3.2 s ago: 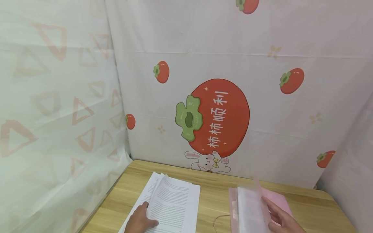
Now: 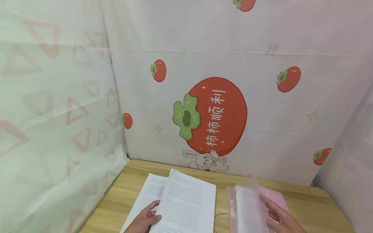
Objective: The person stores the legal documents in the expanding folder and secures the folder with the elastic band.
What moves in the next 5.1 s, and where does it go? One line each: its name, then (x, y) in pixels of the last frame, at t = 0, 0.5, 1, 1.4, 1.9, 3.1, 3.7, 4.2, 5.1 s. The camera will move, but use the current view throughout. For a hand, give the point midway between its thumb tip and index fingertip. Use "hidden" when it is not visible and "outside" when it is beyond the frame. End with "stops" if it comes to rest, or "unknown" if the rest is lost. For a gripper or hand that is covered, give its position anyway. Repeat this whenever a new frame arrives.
bundle of printed documents: (185, 208) (195, 211) (203, 213) (205, 213) (206, 213) (217, 211) (221, 210) (223, 209) (230, 210)
left hand: (163, 212) (173, 215) (178, 217) (180, 217) (180, 217) (195, 212) (198, 211) (201, 211) (208, 213)

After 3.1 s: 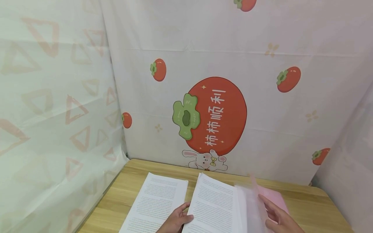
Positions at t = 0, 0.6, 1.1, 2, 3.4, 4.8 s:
bundle of printed documents: (217, 210) (220, 210) (223, 209) (229, 209) (239, 210) (245, 211)
left hand: (194, 212) (197, 211) (200, 210) (208, 212) (223, 220) (235, 222)

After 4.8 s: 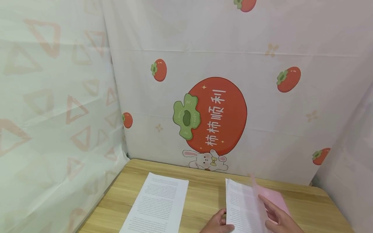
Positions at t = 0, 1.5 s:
left hand: (235, 222) (247, 226)

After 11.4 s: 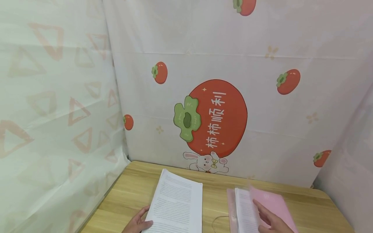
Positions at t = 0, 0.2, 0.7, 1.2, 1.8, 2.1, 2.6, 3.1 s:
bundle of printed documents: (176, 208) (178, 208) (184, 207) (196, 209) (207, 211) (211, 212) (215, 212) (221, 212)
left hand: (153, 217) (156, 216) (162, 215) (173, 217) (184, 219) (186, 220) (191, 219) (198, 218)
right hand: (255, 216) (255, 216) (252, 217) (251, 217) (250, 217) stops

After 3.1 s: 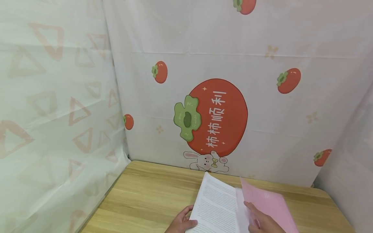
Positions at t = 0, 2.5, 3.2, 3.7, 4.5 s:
bundle of printed documents: (221, 212) hidden (232, 212) (235, 211) (236, 211)

